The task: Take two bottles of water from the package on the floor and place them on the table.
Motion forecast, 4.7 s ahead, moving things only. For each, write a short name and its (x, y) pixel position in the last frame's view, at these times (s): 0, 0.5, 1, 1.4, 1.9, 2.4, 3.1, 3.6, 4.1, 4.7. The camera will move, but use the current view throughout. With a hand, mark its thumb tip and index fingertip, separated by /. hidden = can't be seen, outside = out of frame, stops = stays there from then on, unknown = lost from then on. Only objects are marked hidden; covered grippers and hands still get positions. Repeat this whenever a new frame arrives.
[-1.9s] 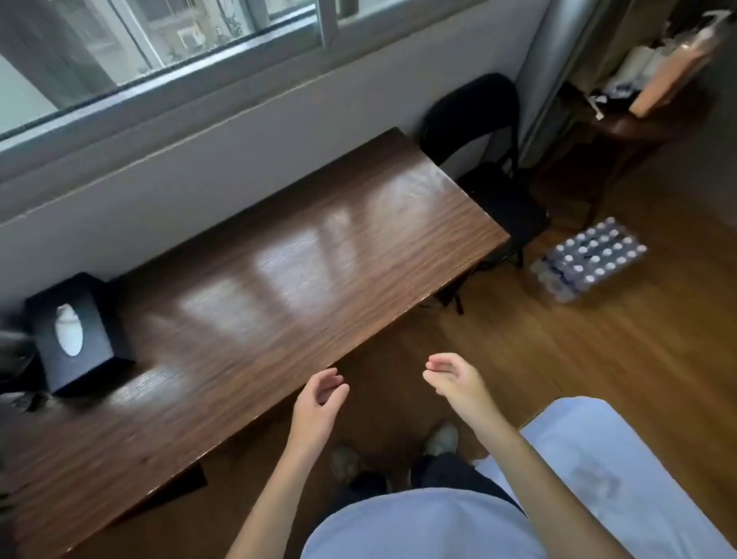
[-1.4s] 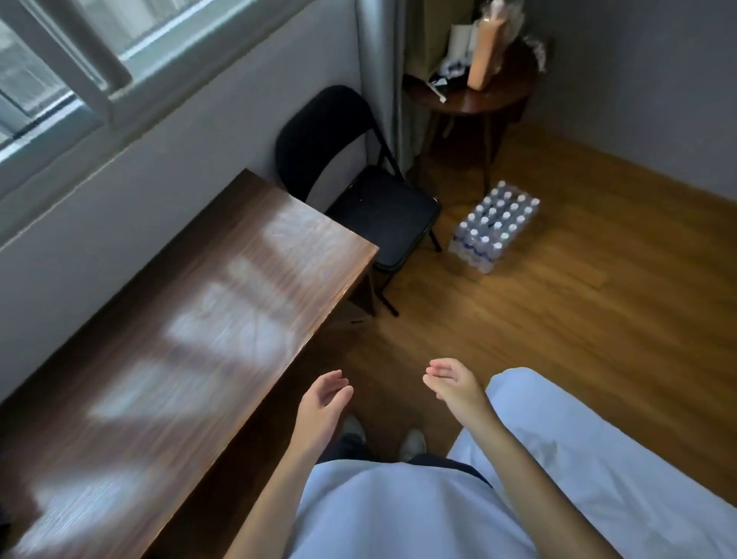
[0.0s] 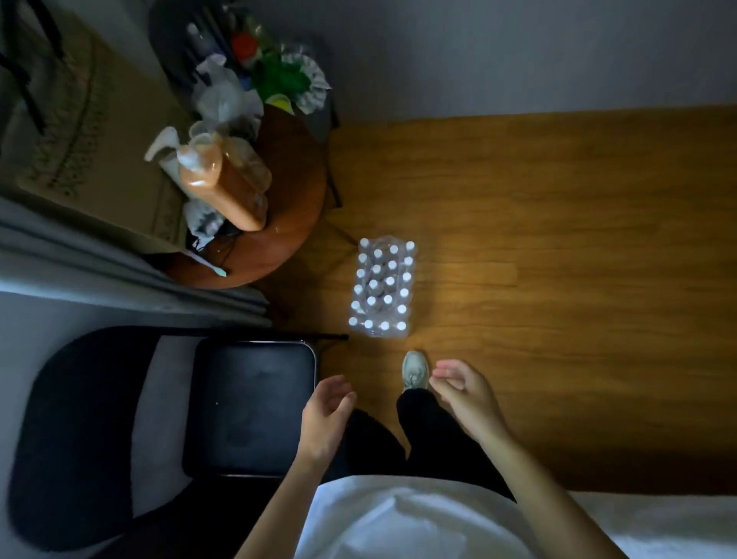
water bottle with blue label: (372, 303) (372, 303) (372, 303) (373, 302) (372, 305) (373, 293) (360, 281) (332, 311) (290, 433) outside
water bottle with blue label: (388, 302) (388, 302) (388, 302) (387, 300) (388, 301) (389, 292) (388, 287) (376, 308) (334, 390) outside
left hand: (351, 397)/(346, 382) (365, 324)/(361, 315) (374, 304)/(368, 296) (378, 302)/(374, 294) (373, 303)/(372, 296) (377, 291)/(372, 286) (367, 284)/(356, 272) (340, 314)/(324, 306) (298, 434)/(279, 439) outside
right hand: (431, 380)/(432, 369) (406, 312)/(410, 305) (396, 302)/(400, 296) (387, 297)/(388, 293) (386, 296)/(387, 293) (382, 288)/(390, 284) (383, 290)/(389, 279) (368, 315)/(375, 299) (327, 408)/(326, 387) outside

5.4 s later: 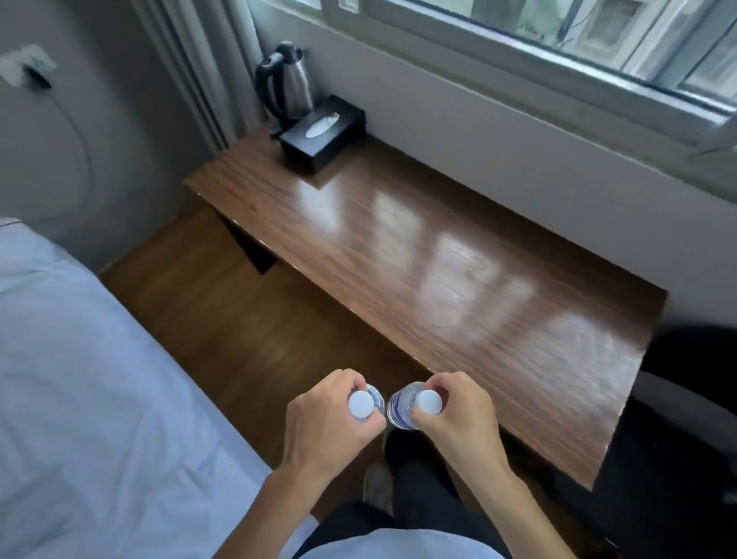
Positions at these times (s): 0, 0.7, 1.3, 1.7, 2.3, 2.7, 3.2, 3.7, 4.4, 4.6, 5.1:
water bottle with blue label: (367, 402) (267, 261) (292, 191) (312, 179) (309, 186) (315, 204) (321, 210) stops
water bottle with blue label: (412, 406) (308, 263) (322, 207) (327, 190) (325, 199) (333, 216) (341, 225) (344, 224) (348, 222) stops
left hand: (387, 413)/(365, 392) (282, 262)/(263, 256) (302, 197)/(293, 183) (318, 185)/(312, 176) (313, 193)/(317, 178) (311, 224)/(320, 187) (315, 231)/(320, 214) (321, 231)/(321, 217) (314, 234)/(316, 213) stops
right hand: (408, 404)/(419, 389) (303, 266)/(307, 255) (320, 207)/(325, 201) (321, 188)/(331, 188) (315, 200)/(330, 193) (314, 222)/(347, 209) (325, 236)/(345, 225) (323, 235)/(344, 229) (319, 237)/(346, 232) (318, 234)/(346, 234) (323, 242)/(344, 232)

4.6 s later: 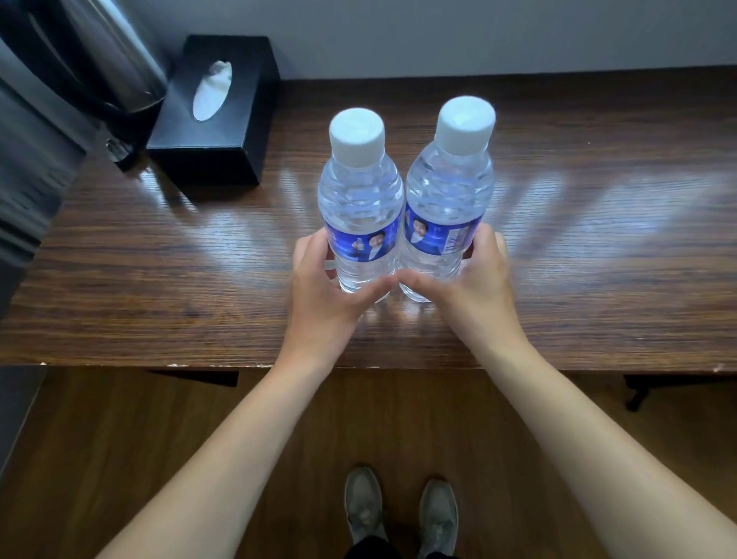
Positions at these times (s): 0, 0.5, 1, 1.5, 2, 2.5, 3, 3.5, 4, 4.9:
water bottle with blue label: (362, 213) (362, 211) (362, 212) (357, 220) (355, 217) (354, 211) (352, 216) (351, 217) (358, 164) (365, 58)
water bottle with blue label: (446, 206) (444, 204) (445, 209) (444, 208) (441, 211) (444, 218) (442, 215) (445, 215) (438, 159) (428, 48)
left hand: (407, 271)/(364, 238) (387, 285)/(350, 235) (371, 292)/(353, 237) (401, 290)/(355, 249) (381, 291)/(347, 248) (396, 278)/(337, 241) (388, 283)/(342, 255) (392, 291)/(343, 265) (389, 242)/(354, 217) (390, 142)/(357, 108)
right hand: (393, 274)/(443, 238) (412, 282)/(439, 236) (412, 292)/(431, 247) (387, 288)/(440, 252) (403, 284)/(430, 246) (386, 284)/(447, 247) (397, 285)/(440, 252) (397, 292)/(447, 253) (398, 245)/(439, 208) (396, 142)/(424, 117)

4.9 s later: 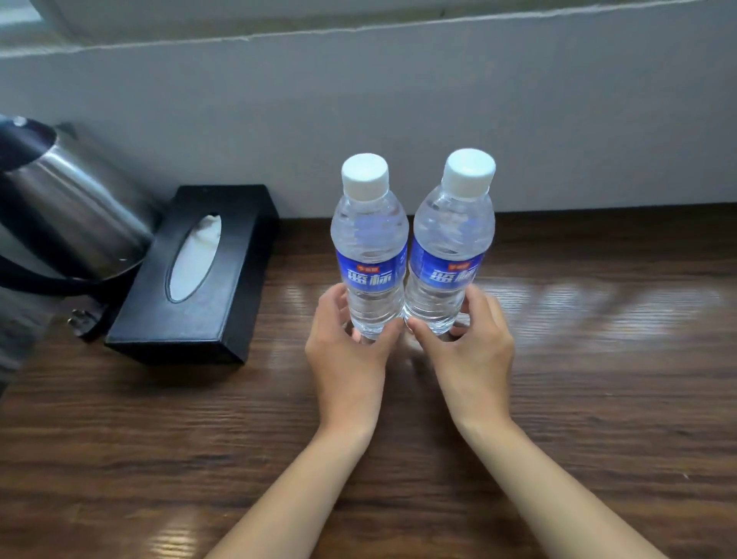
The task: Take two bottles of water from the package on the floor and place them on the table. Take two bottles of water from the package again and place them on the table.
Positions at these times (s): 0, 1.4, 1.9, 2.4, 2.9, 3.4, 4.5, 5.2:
water bottle with blue label: (371, 251) (368, 160) (369, 163) (369, 163) (369, 163) hidden hidden hidden
water bottle with blue label: (450, 247) (431, 156) (430, 161) (430, 161) (430, 161) hidden hidden hidden
left hand: (403, 322)/(362, 286) (397, 229)/(354, 205) (390, 288)/(353, 262) outside/(540, 539) unknown
right hand: (410, 321)/(444, 290) (396, 228)/(434, 210) (419, 301)/(442, 282) outside unknown

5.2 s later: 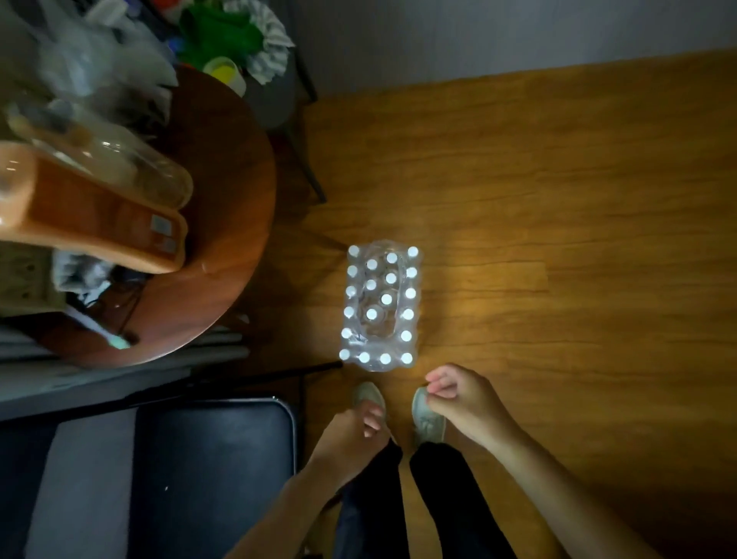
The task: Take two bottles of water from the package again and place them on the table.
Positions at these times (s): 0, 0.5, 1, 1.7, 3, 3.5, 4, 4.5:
water bottle with blue label: (372, 316) (372, 316) (369, 310) (368, 321) outside outside outside outside
water bottle with blue label: (387, 302) (387, 302) (388, 300) (384, 311) outside outside outside outside
left hand: (389, 434)/(389, 422) (376, 327)/(370, 310) (375, 315)/(374, 301) (374, 325)/(368, 316) outside outside outside unknown
right hand: (426, 403)/(423, 386) (390, 318)/(392, 306) (385, 300)/(384, 292) (382, 316)/(384, 305) outside outside outside outside

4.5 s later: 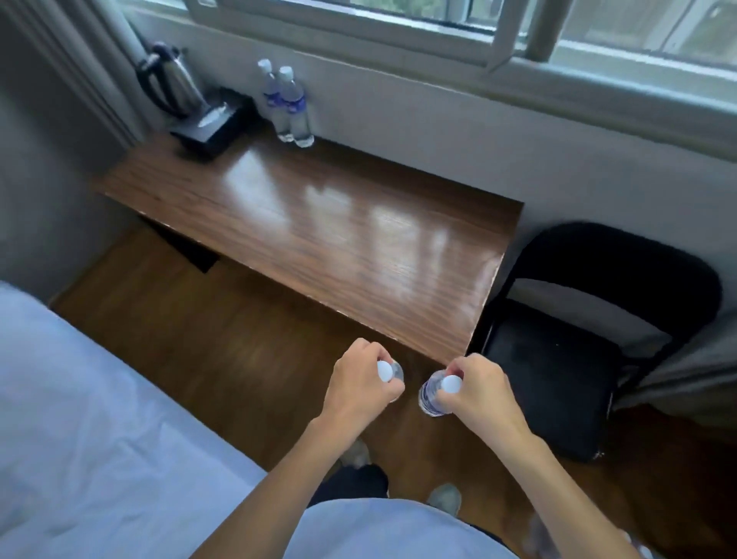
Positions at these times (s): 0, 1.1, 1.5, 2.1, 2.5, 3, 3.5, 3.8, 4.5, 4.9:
water bottle with blue label: (390, 372) (155, 268) (115, 213) (142, 159) (168, 155) (176, 162) (190, 178) (198, 182) (210, 185) (212, 182)
water bottle with blue label: (439, 392) (189, 253) (155, 206) (165, 167) (183, 165) (188, 170) (204, 184) (212, 190) (228, 194) (237, 195)
left hand: (403, 377)/(391, 363) (164, 264)/(148, 262) (122, 209)/(108, 205) (148, 161)/(143, 153) (169, 160)/(169, 153) (177, 159)/(184, 153) (185, 194)/(189, 167) (194, 202)/(198, 175) (201, 203)/(205, 191) (208, 203)/(202, 185)
right hand: (433, 393)/(443, 381) (186, 246)/(190, 241) (153, 203)/(157, 197) (163, 164)/(165, 158) (177, 161)/(185, 159) (183, 162)/(193, 160) (184, 190)/(218, 183) (196, 198)/(219, 181) (204, 200)/(227, 198) (211, 201)/(230, 200)

